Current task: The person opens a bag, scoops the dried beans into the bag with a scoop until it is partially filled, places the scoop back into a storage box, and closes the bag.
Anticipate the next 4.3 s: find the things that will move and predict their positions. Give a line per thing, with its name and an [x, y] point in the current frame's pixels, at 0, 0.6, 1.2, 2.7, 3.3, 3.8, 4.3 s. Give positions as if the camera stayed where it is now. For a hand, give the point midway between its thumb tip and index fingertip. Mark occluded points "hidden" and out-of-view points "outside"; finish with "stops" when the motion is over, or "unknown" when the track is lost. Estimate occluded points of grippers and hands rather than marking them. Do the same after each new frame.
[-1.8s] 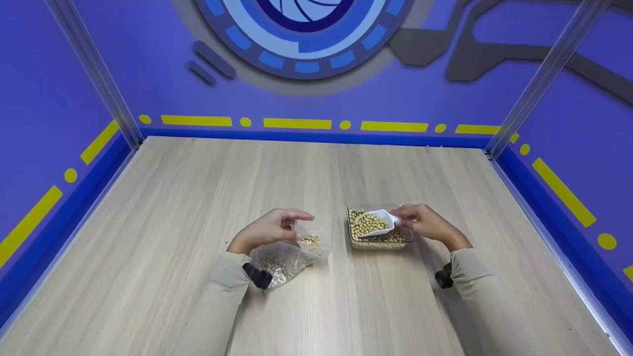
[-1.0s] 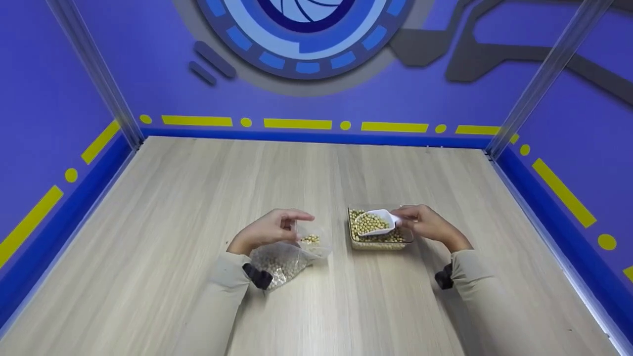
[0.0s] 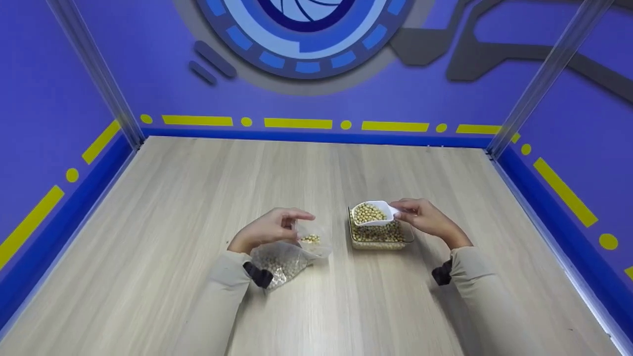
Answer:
white plastic scoop: [375, 213] [358, 212] [342, 220] [335, 222] stops
right hand: [392, 215] [378, 214] [361, 219] [354, 220] stops

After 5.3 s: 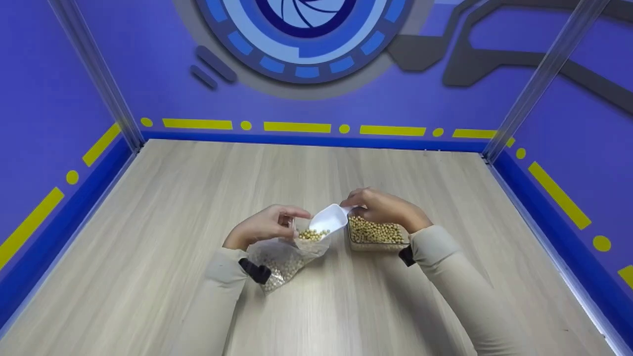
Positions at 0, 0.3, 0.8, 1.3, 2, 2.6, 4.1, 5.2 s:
white plastic scoop: [330, 220] [331, 217] [333, 211] [334, 212] [356, 208] [385, 211] [399, 223] [393, 225]
right hand: [350, 214] [350, 213] [352, 206] [353, 206] [376, 206] [404, 211] [415, 219] [408, 225]

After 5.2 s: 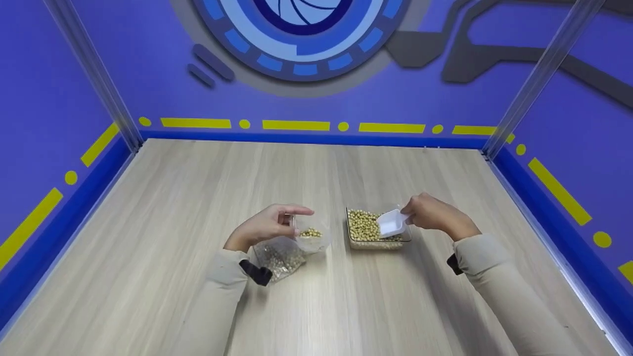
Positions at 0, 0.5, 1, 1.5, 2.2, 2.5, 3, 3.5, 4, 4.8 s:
white plastic scoop: [393, 222] [385, 223] [380, 223] [375, 223] stops
right hand: [407, 222] [401, 224] [397, 224] [390, 225] stops

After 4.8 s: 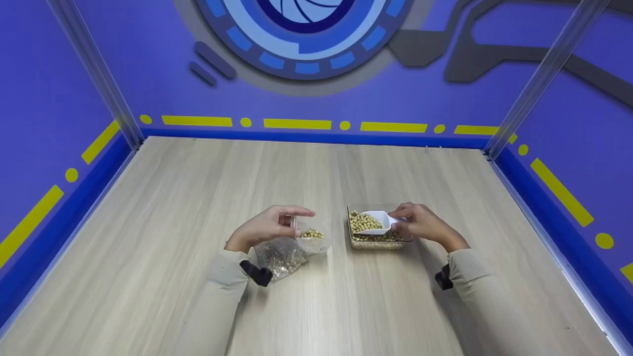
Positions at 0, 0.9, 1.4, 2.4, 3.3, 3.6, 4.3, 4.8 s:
white plastic scoop: [375, 222] [375, 221] [376, 220] [376, 213] [351, 214] [343, 217] stops
right hand: [391, 225] [393, 225] [394, 225] [394, 220] [371, 218] [363, 220] stops

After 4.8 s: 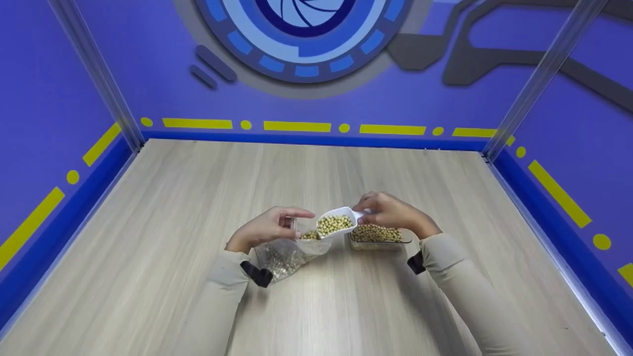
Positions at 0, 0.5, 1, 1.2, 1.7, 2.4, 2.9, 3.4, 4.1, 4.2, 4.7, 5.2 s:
white plastic scoop: [338, 221] [337, 221] [338, 221] [337, 220] [337, 220] [336, 220] [337, 218] [338, 216] [366, 209] [370, 208] [387, 209] [398, 212]
right hand: [359, 222] [359, 222] [359, 220] [358, 220] [357, 220] [356, 220] [356, 218] [357, 217] [385, 211] [390, 210] [404, 209] [414, 211]

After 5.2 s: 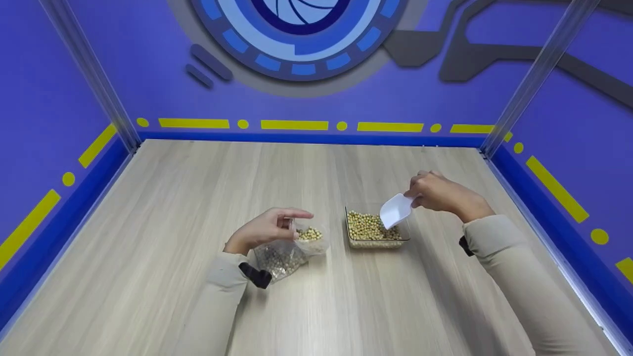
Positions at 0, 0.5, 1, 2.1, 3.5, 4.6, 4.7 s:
white plastic scoop: [397, 210] [398, 213] [399, 218] [394, 224] [384, 226] [375, 228] [375, 228]
right hand: [412, 208] [413, 207] [411, 212] [408, 223] [401, 226] [393, 231] [392, 231]

